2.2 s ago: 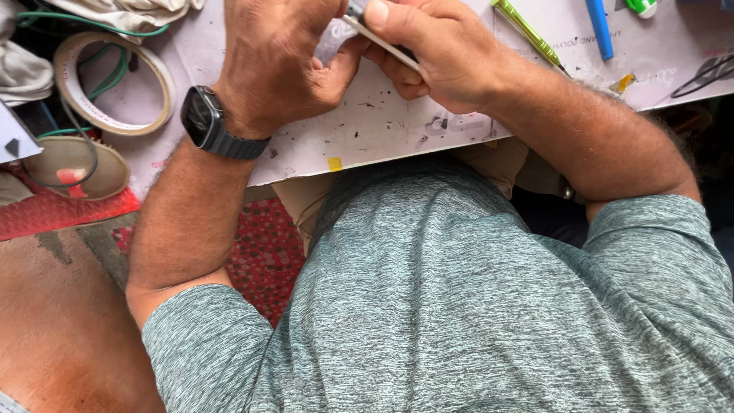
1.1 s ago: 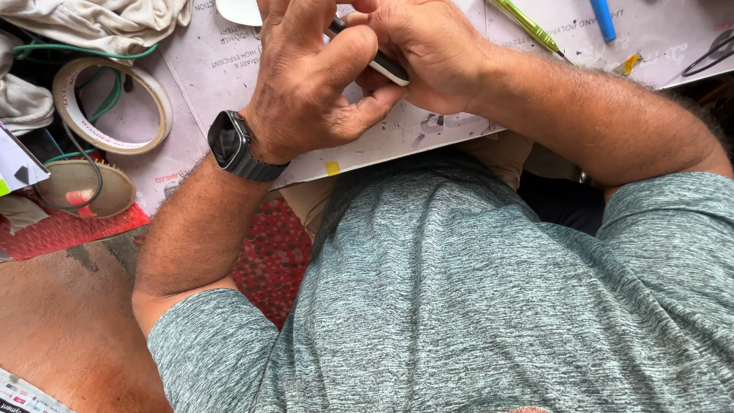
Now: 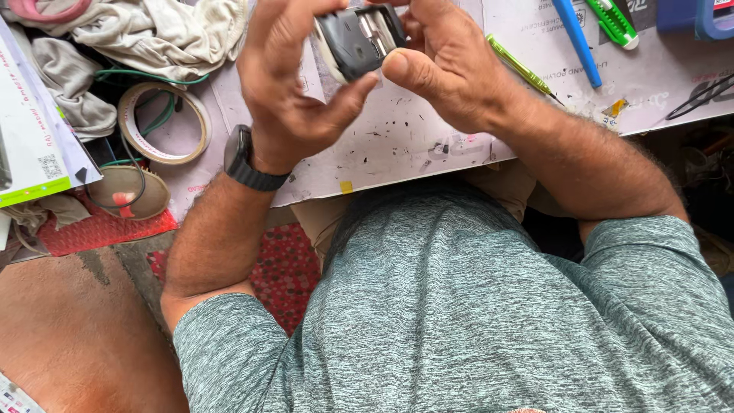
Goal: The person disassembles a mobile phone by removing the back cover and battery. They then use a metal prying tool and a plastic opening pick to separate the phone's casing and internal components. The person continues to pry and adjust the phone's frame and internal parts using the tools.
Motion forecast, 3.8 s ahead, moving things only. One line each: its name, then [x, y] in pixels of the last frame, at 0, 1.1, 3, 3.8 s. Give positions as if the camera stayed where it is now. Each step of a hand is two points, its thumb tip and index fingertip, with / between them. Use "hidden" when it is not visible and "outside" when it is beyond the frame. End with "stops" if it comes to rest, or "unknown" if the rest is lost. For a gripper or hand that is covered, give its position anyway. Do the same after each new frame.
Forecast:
black and white mobile phone body: [359, 40] [381, 37] [377, 60] [381, 41]
left hand: [373, 73]/outside [367, 81]/[362, 21] [354, 78]/[371, 47] [363, 80]/[381, 40]
right hand: [387, 79]/[364, 4] [382, 96]/[397, 17] unknown

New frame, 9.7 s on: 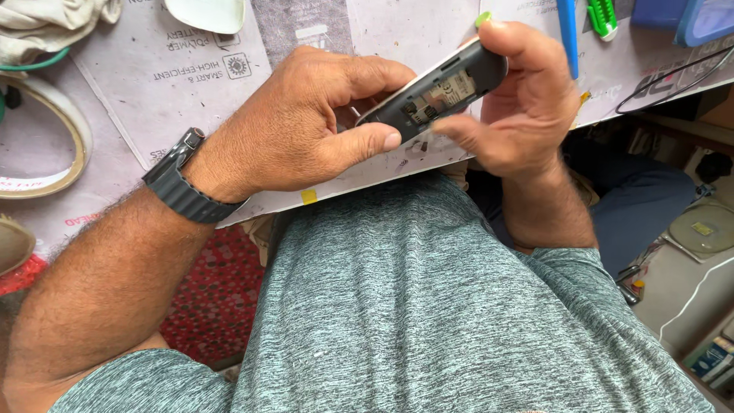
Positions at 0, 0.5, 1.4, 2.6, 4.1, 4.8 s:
black and white mobile phone body: [436, 94] [443, 96] [461, 87] [448, 97] [384, 137] [375, 134]
left hand: [394, 140]/[425, 91] [392, 143]/[424, 87] [369, 117]/[412, 79] [378, 126]/[410, 77] [371, 181]/[370, 137] [367, 183]/[363, 139]
right hand: [435, 135]/[496, 28] [459, 120]/[514, 38] [488, 117]/[558, 33] [458, 128]/[527, 47] [422, 152]/[435, 69] [416, 141]/[426, 58]

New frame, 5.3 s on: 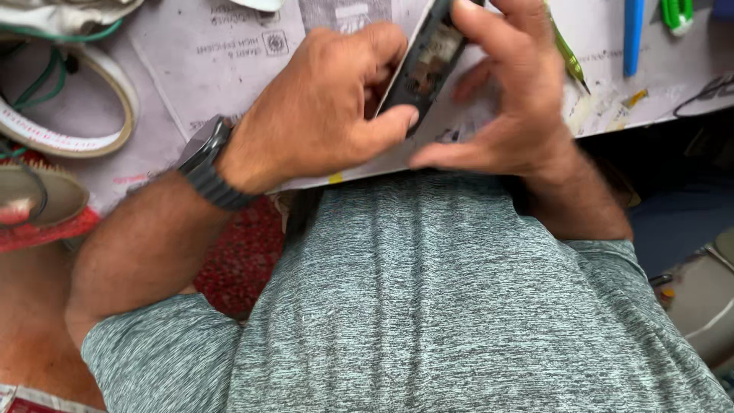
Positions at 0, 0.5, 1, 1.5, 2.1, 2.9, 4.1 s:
black and white mobile phone body: [427, 63] [481, 73] [484, 42] [479, 42] [497, 25] outside [466, 69]
left hand: [406, 112]/[397, 77] [423, 131]/[480, 29] [421, 104]/outside [408, 97]/outside [412, 90]/outside [407, 72]/outside [429, 101]/[456, 104]
right hand: [415, 149]/[471, 9] [434, 127]/[520, 6] [436, 108]/outside [433, 96]/outside [468, 64]/outside outside outside

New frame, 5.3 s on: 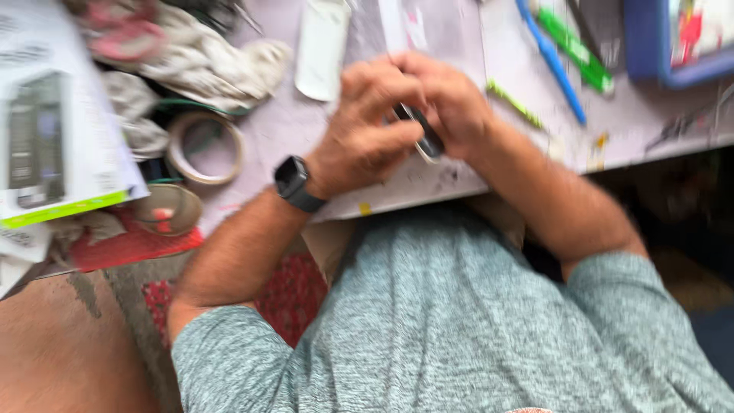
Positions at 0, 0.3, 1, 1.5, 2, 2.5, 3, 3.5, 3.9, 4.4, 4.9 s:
black and white mobile phone body: [417, 126] [414, 130] [409, 122] [403, 106] [404, 101] [410, 85] [413, 72] [425, 113] [428, 115] [426, 122] [425, 126]
left hand: [411, 137]/[413, 135] [411, 147]/[411, 144] [431, 165]/[423, 161] [434, 163]/[433, 163] [426, 163]/[430, 156] [434, 160]/[438, 156] [436, 154]/[440, 147] [408, 132]/[422, 134] [414, 150]/[432, 143] [420, 162]/[433, 148] [419, 165]/[435, 149]
right hand: [408, 87]/[375, 73] [406, 90]/[379, 80] [402, 87]/[376, 74] [404, 89]/[378, 76] [407, 83]/[383, 64] [412, 75]/[391, 52] [415, 67]/[402, 45] [406, 82]/[395, 106] [402, 83]/[396, 103] [391, 97]/[403, 119] [390, 102]/[410, 124]

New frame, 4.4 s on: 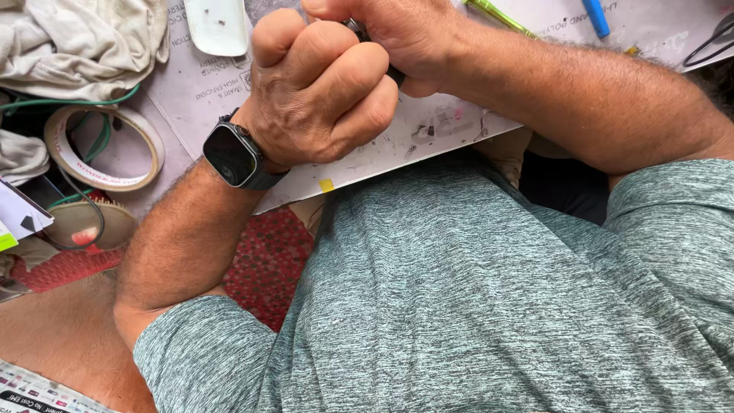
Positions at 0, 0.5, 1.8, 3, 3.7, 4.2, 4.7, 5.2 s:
black and white mobile phone body: [369, 44] [369, 48] [392, 68] outside [323, 27] [329, 38] [340, 70] [331, 77]
left hand: [369, 109]/[381, 90] [370, 112]/[384, 90] [368, 99]/[386, 80] [371, 89]/[381, 90] [338, 72]/[293, 42] [351, 92]/[298, 85] [358, 123]/[301, 116] [358, 122]/[296, 116]
right hand: [309, 9]/[339, 41] [312, 17]/[351, 45] [310, 10]/[291, 53] outside [326, 109]/outside [331, 107]/outside [340, 136]/[291, 8] [346, 152]/[276, 28]

